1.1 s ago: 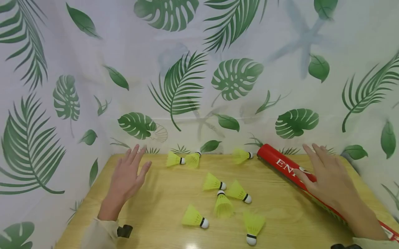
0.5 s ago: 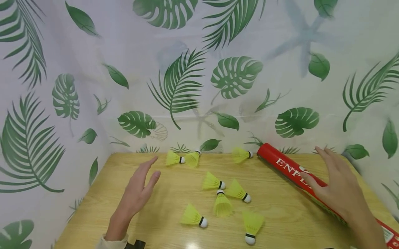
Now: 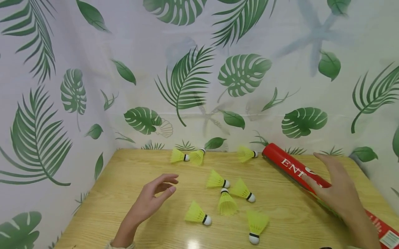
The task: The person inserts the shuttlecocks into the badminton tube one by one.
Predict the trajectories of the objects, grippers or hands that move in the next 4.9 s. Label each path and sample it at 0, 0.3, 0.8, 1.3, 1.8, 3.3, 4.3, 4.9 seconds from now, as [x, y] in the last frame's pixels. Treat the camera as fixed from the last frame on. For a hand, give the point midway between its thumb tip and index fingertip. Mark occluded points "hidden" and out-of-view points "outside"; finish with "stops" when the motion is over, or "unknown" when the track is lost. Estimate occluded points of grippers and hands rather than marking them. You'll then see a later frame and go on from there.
red badminton tube: [310, 179] [310, 179] [308, 178] [307, 177] [310, 172] [312, 159] [302, 165] [299, 165]
yellow shuttlecock: [198, 215] [198, 215] [198, 215] [199, 215] [197, 211] [183, 156] [201, 138] [215, 127]
left hand: [185, 177] [193, 183] [198, 195] [203, 202] [201, 198] [183, 152] [198, 134] [213, 122]
right hand: [305, 162] [300, 163] [298, 168] [297, 168] [298, 163] [301, 150] [291, 155] [288, 156]

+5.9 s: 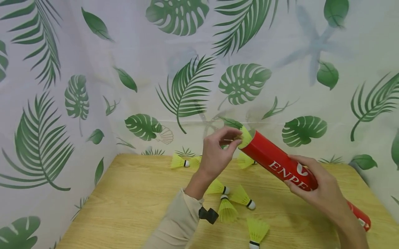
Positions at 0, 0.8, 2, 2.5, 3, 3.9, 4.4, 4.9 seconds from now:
red badminton tube: [300, 177] [302, 176] [305, 176] [307, 176] stops
yellow shuttlecock: [218, 187] [218, 187] [218, 187] [218, 187] [218, 187] [219, 188] [215, 182] [213, 177]
left hand: [244, 136] [250, 140] [242, 147] [225, 164] [220, 175] [218, 179] [214, 173] [212, 168]
right hand: [287, 166] [287, 165] [291, 166] [293, 166] stops

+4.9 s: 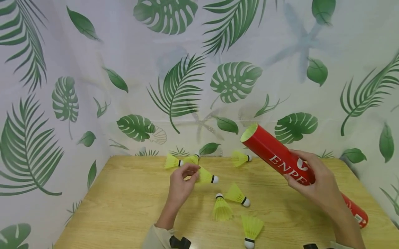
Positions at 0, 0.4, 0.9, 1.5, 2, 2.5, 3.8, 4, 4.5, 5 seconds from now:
yellow shuttlecock: [207, 176] [206, 172] [212, 161] [223, 136] [237, 136] [243, 136] [244, 137] hidden hidden hidden
left hand: [206, 167] [205, 164] [208, 156] [218, 133] [233, 131] [243, 136] [246, 143] [241, 146] [236, 171] [238, 185]

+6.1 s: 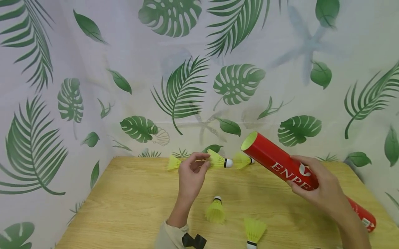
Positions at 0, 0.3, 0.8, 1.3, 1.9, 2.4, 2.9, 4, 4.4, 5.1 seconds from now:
yellow shuttlecock: [219, 161] [221, 145] [239, 138] [245, 140] [246, 140] [246, 142] hidden hidden hidden hidden
yellow shuttlecock: [254, 232] [254, 232] [254, 232] [254, 232] [254, 232] [254, 232] [254, 232] [254, 233] [251, 219] [237, 180]
left hand: [216, 156] [217, 142] [234, 134] [244, 140] [247, 145] [247, 148] [240, 166] [256, 211] [252, 201] [233, 170]

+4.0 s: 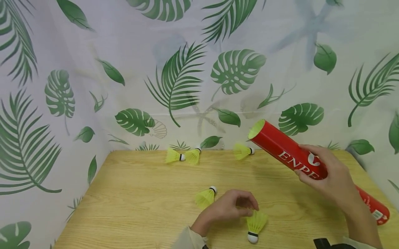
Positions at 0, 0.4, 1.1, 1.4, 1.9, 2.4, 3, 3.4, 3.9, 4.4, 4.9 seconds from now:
red badminton tube: [312, 167] [312, 167] [310, 168] [309, 169] [306, 169] stops
yellow shuttlecock: [255, 225] [252, 211] [237, 173] [227, 156] [225, 134] [240, 132] [243, 131] [247, 130] [248, 132] hidden hidden
left hand: [257, 203] [253, 193] [233, 163] [222, 149] [220, 129] [235, 127] [243, 132] [248, 135] [247, 137] [228, 153] [210, 178]
right hand: [297, 157] [296, 157] [295, 157] [293, 157] [290, 158] [289, 159] stops

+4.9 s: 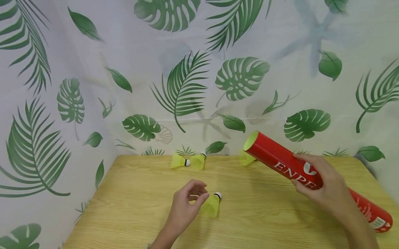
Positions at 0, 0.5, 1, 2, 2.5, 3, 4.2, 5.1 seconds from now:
red badminton tube: [310, 176] [312, 177] [313, 176] [310, 177] [307, 178] [302, 180] [300, 180] [300, 182]
yellow shuttlecock: [212, 205] [213, 204] [213, 199] [212, 168] [210, 159] [215, 156] [235, 147] [237, 149]
left hand: [214, 184] [215, 193] [214, 188] [211, 158] [211, 151] [215, 148] [241, 145] [242, 152]
right hand: [292, 166] [293, 165] [296, 165] [293, 166] [290, 167] [285, 169] [282, 169] [280, 171]

